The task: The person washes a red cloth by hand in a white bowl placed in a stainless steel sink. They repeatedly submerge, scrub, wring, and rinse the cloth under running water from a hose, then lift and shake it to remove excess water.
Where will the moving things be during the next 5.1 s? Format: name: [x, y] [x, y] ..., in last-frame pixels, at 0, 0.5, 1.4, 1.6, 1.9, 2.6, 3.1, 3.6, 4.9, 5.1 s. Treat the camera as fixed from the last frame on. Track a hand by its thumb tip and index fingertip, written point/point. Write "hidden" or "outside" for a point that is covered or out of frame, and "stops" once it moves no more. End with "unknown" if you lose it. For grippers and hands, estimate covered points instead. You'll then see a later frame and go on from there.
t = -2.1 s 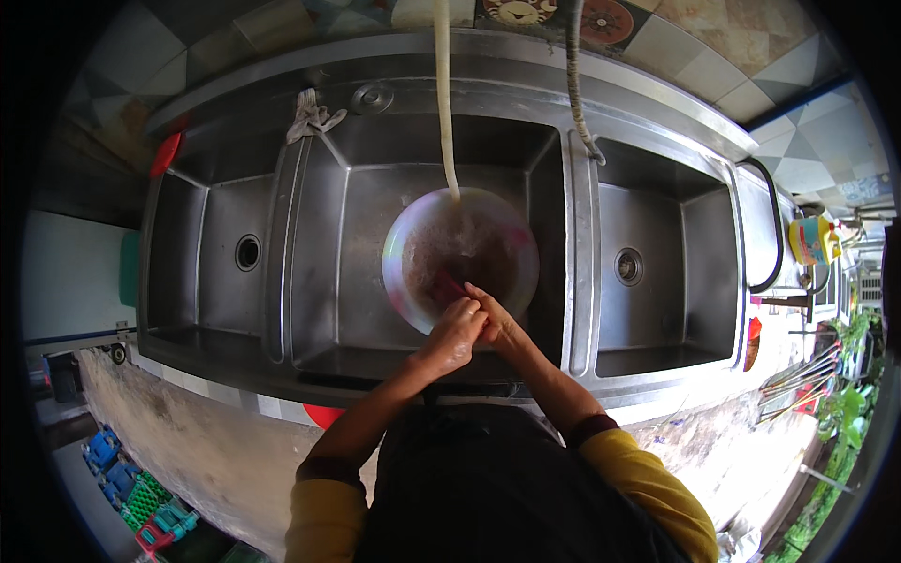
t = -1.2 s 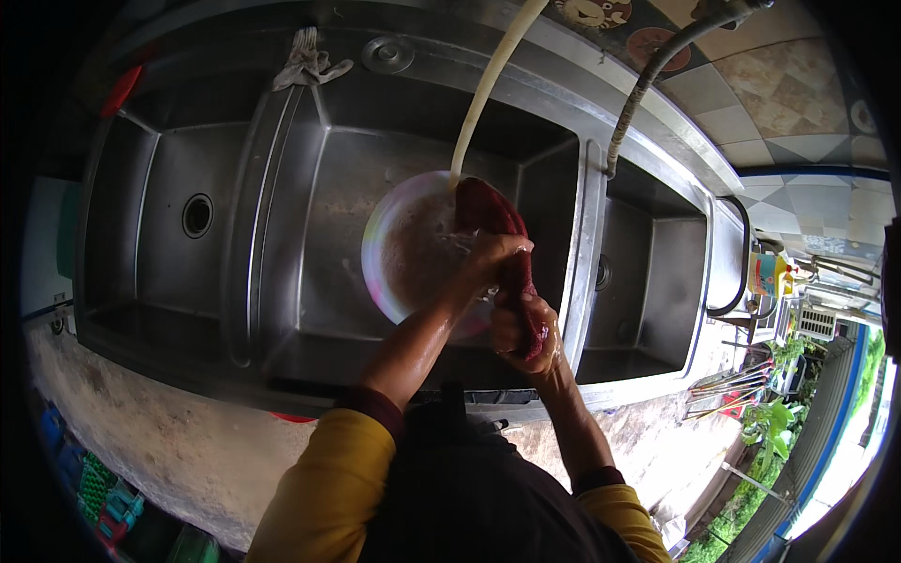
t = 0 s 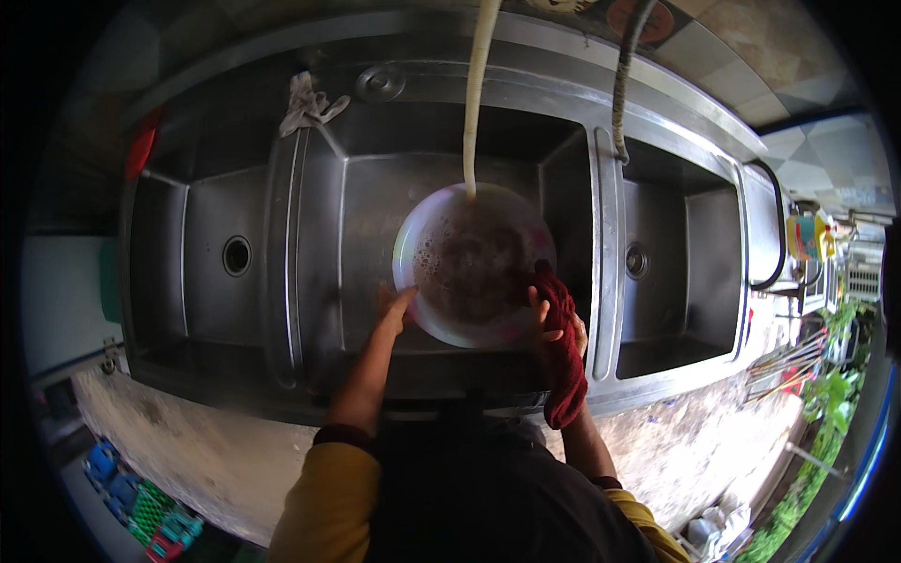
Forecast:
red cloth: [562, 338] [568, 370] [568, 363] [568, 364] [572, 364] [558, 399] [579, 411] [574, 409] [552, 410] [544, 416]
white plastic bowl with pastel streaks: [474, 265] [457, 267] [458, 261] [472, 255] [448, 249] [507, 231] [660, 256] [641, 266] [508, 267] [499, 274]
round metal drain strainer: hidden hidden [472, 266] [472, 266] hidden hidden hidden hidden [340, 76] [340, 89]
left hand: [414, 284]/[406, 279] [380, 279]/[371, 265] [322, 276]/[336, 221] [315, 285]/[329, 238] [353, 290]/[341, 267] [411, 270]/[405, 231] [451, 258]/[453, 250] [461, 257]/[460, 253] [334, 82]/[341, 61] [345, 85]/[339, 67]
right hand: [576, 315]/[547, 289] [581, 337]/[559, 311] [579, 336]/[558, 306] [581, 335]/[559, 306] [588, 336]/[564, 307] [561, 326]/[543, 319] [611, 343]/[595, 339] [594, 355]/[580, 350] [555, 350]/[534, 357] [535, 360]/[526, 359]

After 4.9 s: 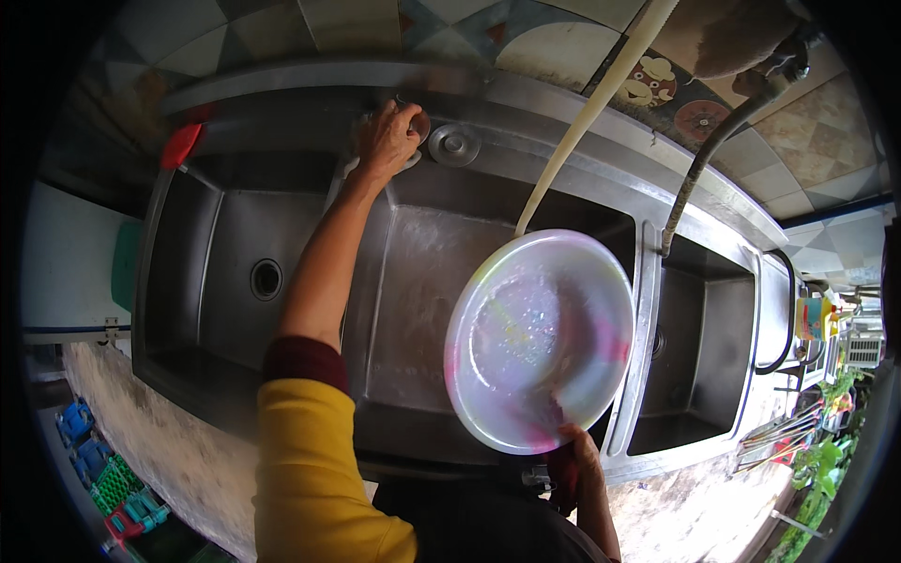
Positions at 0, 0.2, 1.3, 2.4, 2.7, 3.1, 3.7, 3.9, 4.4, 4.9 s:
red cloth: [563, 479] [555, 483] [575, 455] [601, 432] [602, 445] [592, 419] [567, 388] [549, 385] [516, 353] [548, 359]
white plastic bowl with pastel streaks: [539, 341] [529, 346] [460, 339] [511, 307] stops
cream water hose: [584, 120] [584, 120] [584, 120] [584, 120] [550, 154] [534, 174] [548, 172] stops
left hand: [406, 130]/[416, 110] [415, 135]/[413, 115] [398, 375]/[390, 351] [507, 243]/[480, 210] [515, 187]/[501, 191] [475, 243]/[467, 240] [492, 302]/[503, 303] [510, 325]/[539, 316] [532, 319]/[530, 311] [556, 291]/[531, 260]
right hand: [575, 425]/[552, 427] [555, 431]/[544, 429] [573, 414]/[552, 417] [620, 408]/[588, 397] [627, 416]/[593, 406] [610, 381]/[580, 371] [587, 355]/[565, 336] [567, 359]/[551, 341] [504, 363]/[502, 366] [548, 337]/[545, 325]

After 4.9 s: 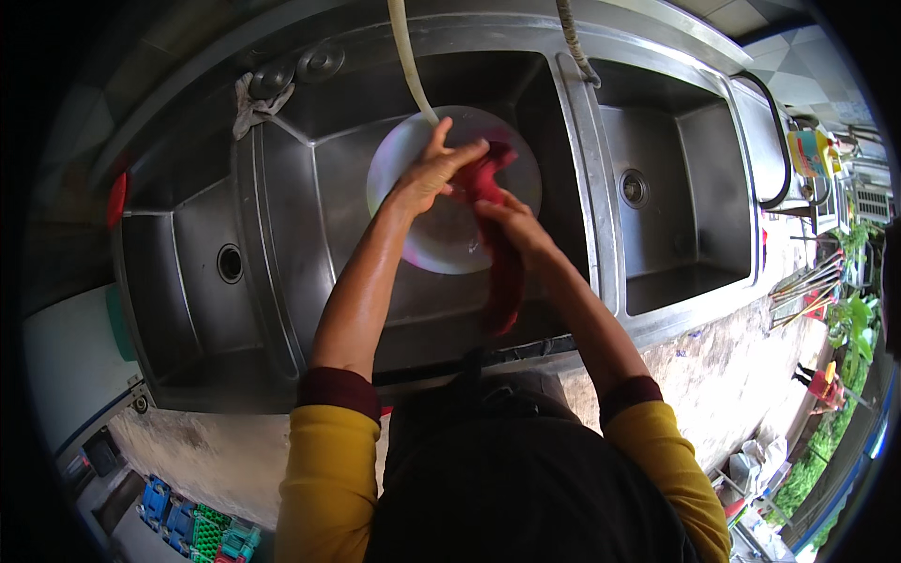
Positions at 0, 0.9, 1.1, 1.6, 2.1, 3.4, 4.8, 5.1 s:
red cloth: [493, 225] [491, 234] [513, 249] [540, 274] [532, 253] [442, 192] [427, 196] [444, 187]
left hand: [474, 151]/[448, 133] [489, 175]/[481, 184] [456, 168]/[446, 168] [429, 140]/[440, 137] [430, 161]/[441, 159] [279, 168]/[270, 153] [418, 200]/[430, 198] [419, 203]/[437, 202]
right hand: [481, 200]/[479, 191] [470, 224]/[474, 236] [502, 225]/[501, 236] [543, 244]/[532, 258] [535, 225]/[522, 240] [595, 180]/[597, 166] [408, 264]/[425, 244] [416, 228]/[431, 218]

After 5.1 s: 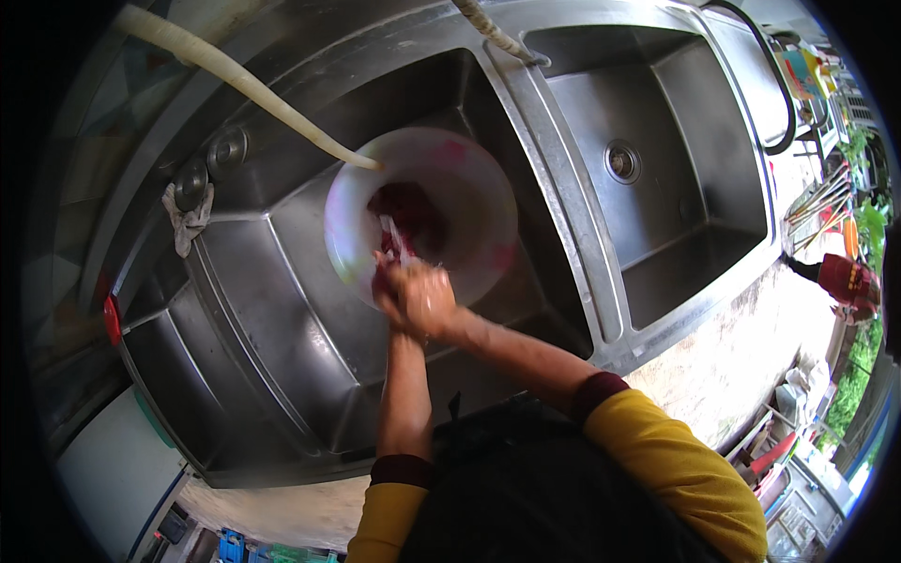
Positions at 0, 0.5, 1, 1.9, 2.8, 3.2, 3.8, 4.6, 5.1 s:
red cloth: [404, 232] [401, 233] [394, 240] [387, 231] [389, 259] [398, 229] [399, 249] [392, 257] [423, 277]
left hand: [384, 253]/[403, 247] [368, 259]/[382, 252] [356, 276]/[329, 263] [386, 247]/[405, 233] [353, 241]/[395, 228] [382, 247]/[400, 241] [360, 246]/[354, 236] [356, 241]/[392, 231] [361, 265]/[375, 253]
right hand: [385, 290]/[398, 273] [379, 272]/[393, 273] [442, 227]/[443, 199] [396, 247]/[401, 242] [398, 320]/[393, 309] [387, 244]/[397, 244] [430, 209]/[428, 210] [400, 307]/[385, 286] [363, 265]/[370, 263]

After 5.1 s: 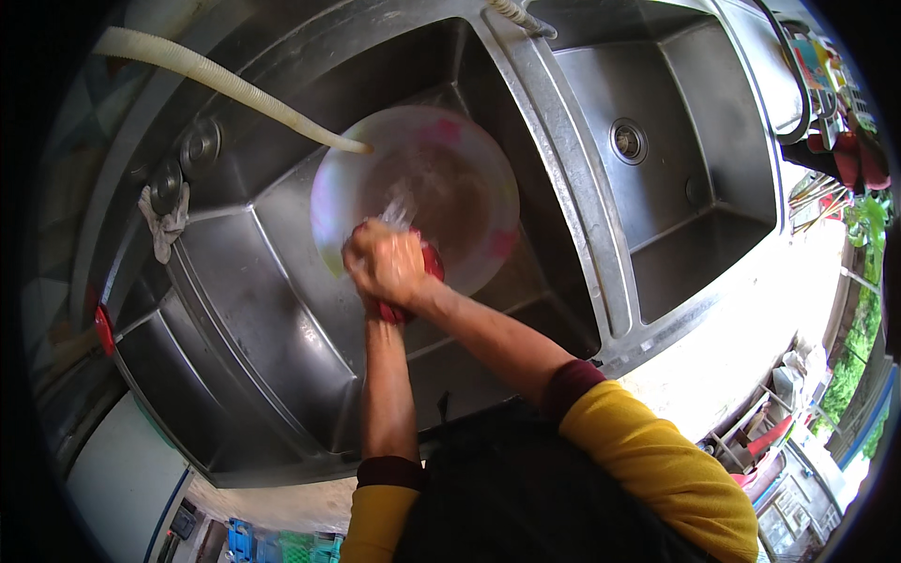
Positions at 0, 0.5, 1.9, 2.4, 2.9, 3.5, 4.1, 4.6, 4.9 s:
red cloth: [418, 267] [389, 232] [415, 261] [264, 296] [124, 304] [415, 190] [415, 225] hidden [259, 265]
left hand: [351, 256]/[366, 243] [359, 255]/[326, 241] [412, 256]/[391, 199] [85, 336]/[61, 317] unknown
right hand: [353, 259]/[360, 256] [431, 197]/[425, 165] [410, 238]/[376, 211] [390, 76]/[392, 46] unknown

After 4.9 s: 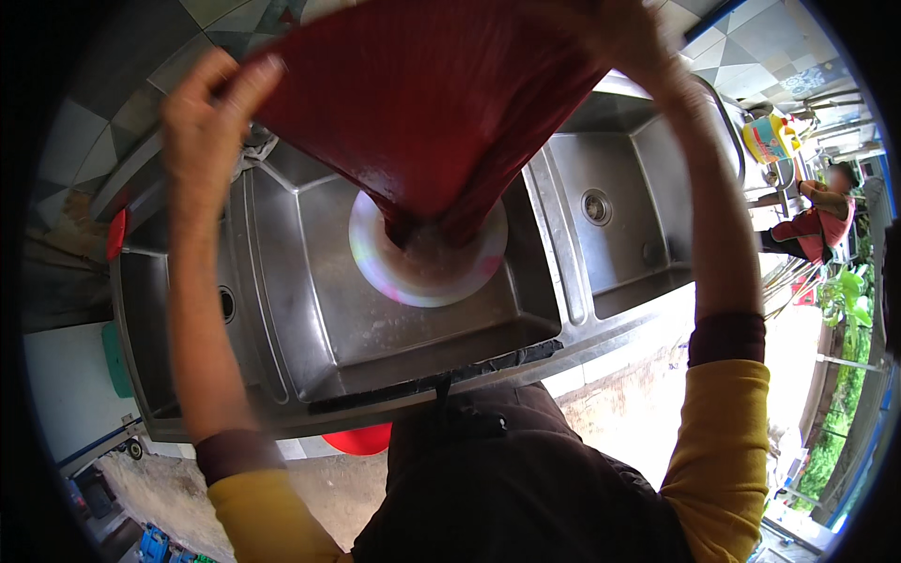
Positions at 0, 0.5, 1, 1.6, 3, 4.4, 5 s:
red cloth: [429, 106] [424, 232] [424, 240] [425, 89] [441, 216] [455, 228] [432, 251]
left hand: [263, 76]/[251, 97] [408, 259]/[402, 248] [416, 280]/[414, 272] [239, 32]/outside [415, 232]/[411, 215] [448, 198]/[456, 189] [432, 253]/[431, 261]
right hand: [538, 15]/[550, 10] [449, 246]/[448, 227] [456, 247]/[451, 240] outside [483, 188]/[483, 186] [468, 241]/[439, 253] [439, 280]/[442, 284]

